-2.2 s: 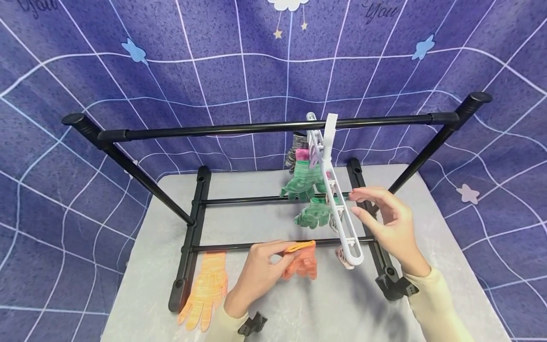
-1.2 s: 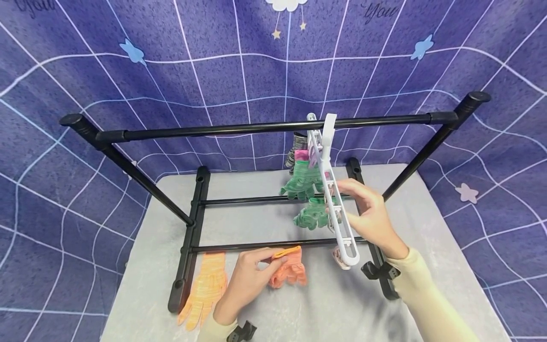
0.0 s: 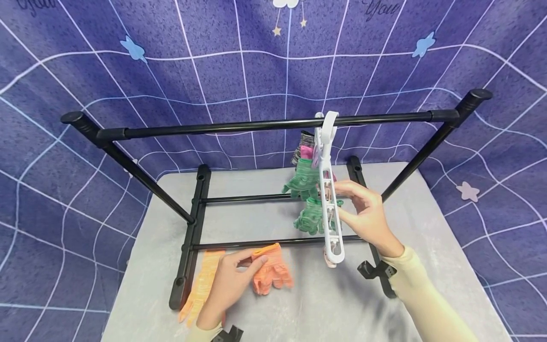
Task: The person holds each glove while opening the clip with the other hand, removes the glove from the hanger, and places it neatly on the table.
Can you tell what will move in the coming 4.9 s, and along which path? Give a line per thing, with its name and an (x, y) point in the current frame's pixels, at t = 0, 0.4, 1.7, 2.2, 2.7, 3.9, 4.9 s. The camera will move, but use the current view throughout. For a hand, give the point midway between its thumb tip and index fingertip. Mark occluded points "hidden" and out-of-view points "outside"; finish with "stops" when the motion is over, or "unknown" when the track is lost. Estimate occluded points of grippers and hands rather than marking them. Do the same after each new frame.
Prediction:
orange glove: (271, 270) (259, 279) (243, 286) (244, 284) (244, 285) stops
left hand: (259, 261) (246, 266) (234, 266) (231, 259) (230, 260) stops

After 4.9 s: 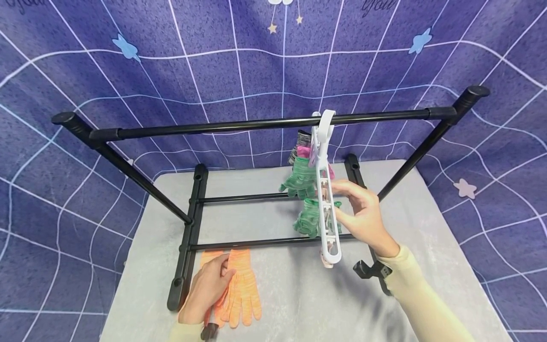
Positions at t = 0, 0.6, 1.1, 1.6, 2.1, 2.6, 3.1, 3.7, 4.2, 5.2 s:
left hand: (227, 263) (225, 265) (227, 258) (233, 250) (251, 238) (267, 228) (288, 215) (306, 209) stops

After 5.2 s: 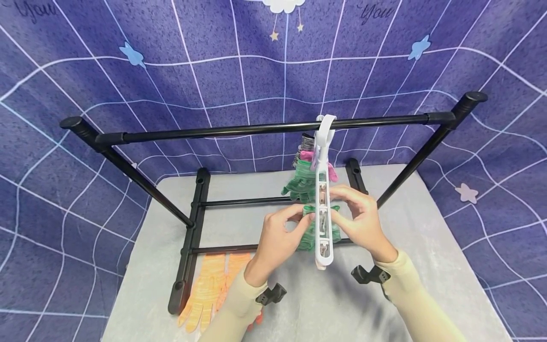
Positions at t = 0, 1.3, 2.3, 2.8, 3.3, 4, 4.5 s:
green glove: (310, 228) (313, 231) (316, 237) (315, 239) (315, 239) (314, 241) (311, 244)
left hand: (310, 214) (310, 213) (311, 219) (311, 220) (310, 222) stops

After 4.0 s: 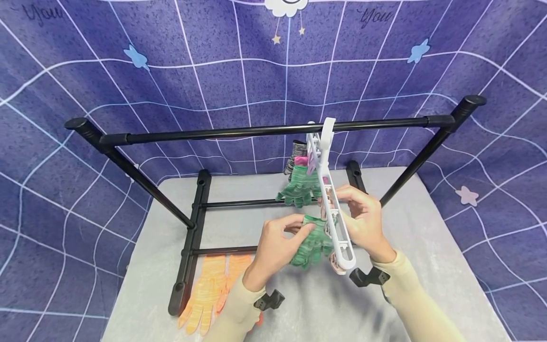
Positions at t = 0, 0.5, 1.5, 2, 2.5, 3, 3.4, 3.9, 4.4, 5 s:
green glove: (314, 241) (311, 244) (303, 246) (294, 252) (289, 261) (285, 269) (285, 273) (283, 279) (281, 285) (272, 280)
left hand: (309, 224) (307, 226) (297, 230) (288, 235) (283, 243) (277, 248) (276, 252) (273, 256) (270, 263) (264, 258)

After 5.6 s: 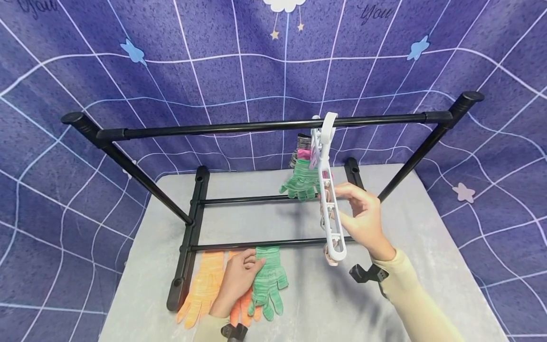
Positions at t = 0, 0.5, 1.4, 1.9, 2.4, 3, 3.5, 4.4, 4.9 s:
left hand: (256, 254) (256, 257) (256, 259) (256, 259) (256, 261) (253, 262) (252, 261) (247, 260) (243, 252)
right hand: (323, 201) (322, 202) (321, 201) (319, 202) (326, 193) (328, 166) (319, 157) (309, 158) (310, 157)

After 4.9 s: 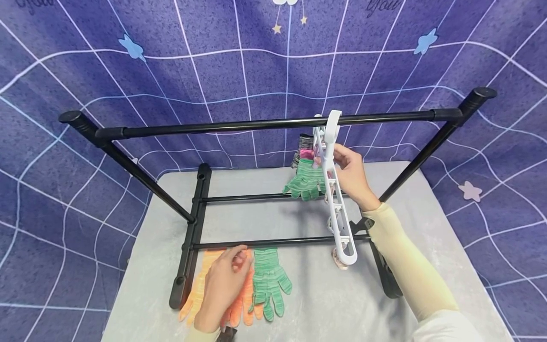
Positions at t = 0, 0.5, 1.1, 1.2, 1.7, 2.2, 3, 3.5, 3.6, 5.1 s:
left hand: (245, 251) (256, 230) (275, 199) (276, 190) (291, 167) (299, 164) (302, 165) stops

